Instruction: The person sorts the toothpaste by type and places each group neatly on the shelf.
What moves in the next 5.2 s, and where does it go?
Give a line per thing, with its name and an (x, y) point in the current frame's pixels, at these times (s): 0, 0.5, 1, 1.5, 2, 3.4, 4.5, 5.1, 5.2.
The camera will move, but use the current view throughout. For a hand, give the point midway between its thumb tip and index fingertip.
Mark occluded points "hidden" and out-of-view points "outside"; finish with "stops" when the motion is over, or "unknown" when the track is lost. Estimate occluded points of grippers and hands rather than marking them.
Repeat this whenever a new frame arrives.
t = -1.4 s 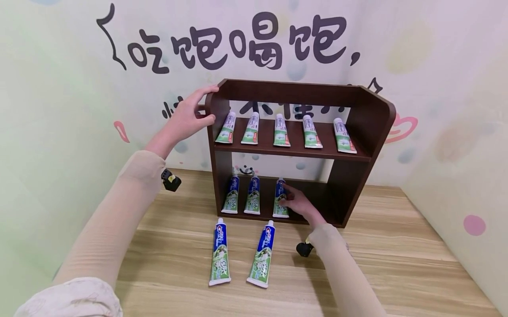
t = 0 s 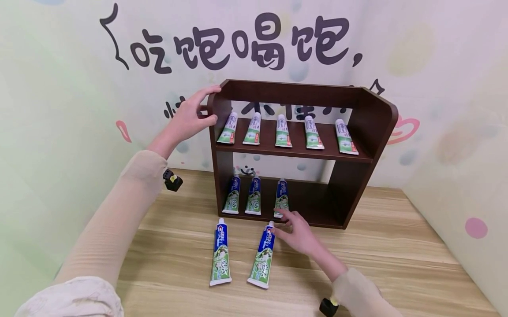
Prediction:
blue and green toothpaste tube: (264, 256) (264, 256) (262, 255) (260, 254) (261, 253) (286, 218) (303, 191) stops
right hand: (272, 219) (267, 236) (261, 239) (254, 240) (253, 241) (280, 207) (303, 183) (307, 185) (306, 187)

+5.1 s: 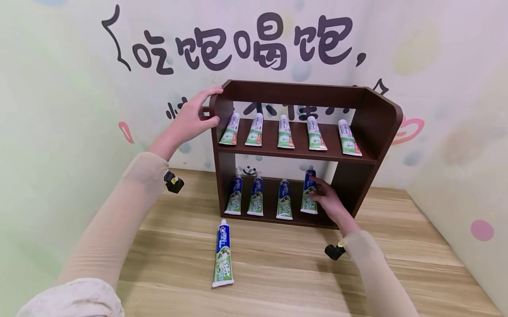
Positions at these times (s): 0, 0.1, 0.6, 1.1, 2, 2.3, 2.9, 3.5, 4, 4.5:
blue and green toothpaste tube: (310, 192) (309, 193) (306, 199) stops
right hand: (309, 186) (308, 188) (304, 195) (305, 199) (304, 199) (304, 199) (304, 199) (304, 199) (300, 193) (274, 191)

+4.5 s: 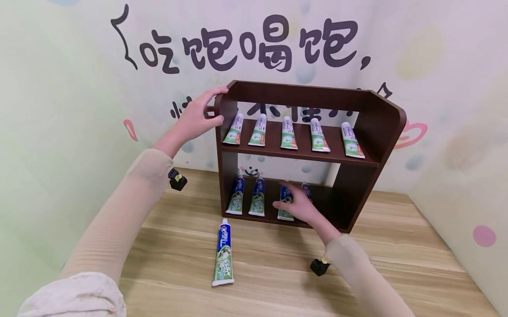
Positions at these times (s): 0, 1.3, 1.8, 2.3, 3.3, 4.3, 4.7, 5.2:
blue and green toothpaste tube: (224, 254) (224, 254) (224, 254) (223, 254) (220, 254) (231, 235) (240, 225) (253, 212)
right hand: (276, 191) (233, 204) (225, 223) (221, 240) (212, 247) (226, 228) (236, 219) (250, 207)

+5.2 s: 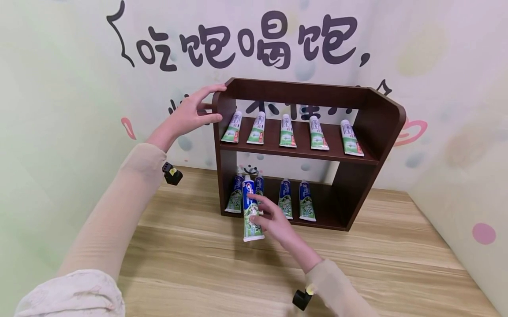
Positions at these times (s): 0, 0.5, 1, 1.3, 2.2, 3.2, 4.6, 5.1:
blue and green toothpaste tube: (252, 210) (272, 197) (292, 192) (306, 194) (325, 205) (326, 218) (330, 217) (332, 213)
right hand: (249, 205) (271, 193) (289, 191) (302, 192) (323, 207) (324, 222) (326, 227) (329, 224)

